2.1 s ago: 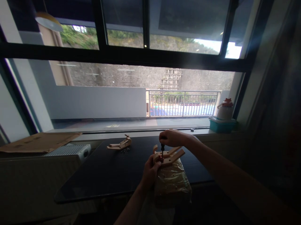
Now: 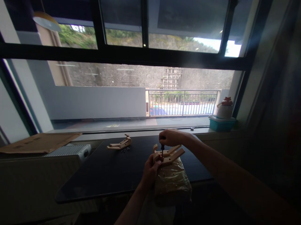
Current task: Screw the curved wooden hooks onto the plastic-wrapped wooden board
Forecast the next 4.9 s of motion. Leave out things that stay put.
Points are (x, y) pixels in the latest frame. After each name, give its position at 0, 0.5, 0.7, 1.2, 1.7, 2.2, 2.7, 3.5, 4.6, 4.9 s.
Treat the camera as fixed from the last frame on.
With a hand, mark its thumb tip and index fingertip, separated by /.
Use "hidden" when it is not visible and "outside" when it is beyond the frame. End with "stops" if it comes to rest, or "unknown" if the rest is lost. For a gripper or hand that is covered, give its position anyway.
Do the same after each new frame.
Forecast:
left hand: (162, 162)/(161, 158) (162, 161)/(161, 157) (162, 162)/(161, 158) (162, 161)/(161, 158) (162, 161)/(161, 158) (162, 161)/(161, 158) (162, 160)/(159, 150) (161, 162)/(159, 153) stops

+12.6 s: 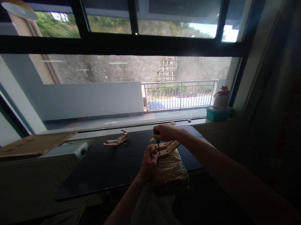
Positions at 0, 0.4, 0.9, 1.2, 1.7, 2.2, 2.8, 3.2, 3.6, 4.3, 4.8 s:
black-handled screwdriver: (158, 141) (161, 141) (167, 153) (167, 138) (159, 141) (163, 134) (182, 140) (184, 143) (185, 144) (179, 156) (179, 156)
right hand: (155, 137)/(156, 136) (159, 138)/(160, 137) (172, 157)/(168, 158) (172, 141)/(168, 140) (157, 139)/(159, 143) (160, 137)/(162, 142) (180, 143)/(177, 144) (179, 145)/(178, 148) (178, 147)/(179, 149) (176, 155)/(173, 154) (176, 157)/(174, 156)

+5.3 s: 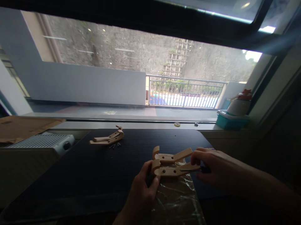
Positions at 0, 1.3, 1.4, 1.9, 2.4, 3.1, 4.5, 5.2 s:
black-handled screwdriver: (198, 169) (170, 161) stops
curved wooden hook: (173, 171) (176, 172) (176, 172) (177, 173) stops
left hand: (159, 175)/(159, 163) (160, 179)/(160, 169) stops
right hand: (199, 172)/(194, 168) (171, 167)/(173, 168) (170, 166)/(172, 167) (169, 171)/(172, 168) (171, 168)/(172, 166) (174, 168)/(172, 165) (173, 166)/(171, 164) (172, 168)/(173, 166)

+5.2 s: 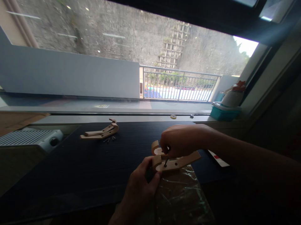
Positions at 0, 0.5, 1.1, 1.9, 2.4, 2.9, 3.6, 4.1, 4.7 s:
black-handled screwdriver: (167, 152) (169, 147) (167, 147) (183, 165) hidden hidden (176, 162) (171, 137) (194, 158)
plastic-wrapped wooden board: (180, 193) (180, 193) (180, 193) (182, 179) (184, 179) (186, 178) (191, 190) (182, 169) (180, 166)
curved wooden hook: (176, 164) (175, 164) (176, 164) (174, 176) (174, 170) (175, 166) (178, 163) (170, 162) (174, 167)
curved wooden hook: (162, 151) (162, 151) (162, 151) (164, 158) (165, 154) (166, 151) (171, 151) (157, 165) (161, 174)
right hand: (170, 159)/(171, 157) (175, 149)/(171, 152) (172, 149)/(167, 149) (185, 166)/(182, 165) unknown

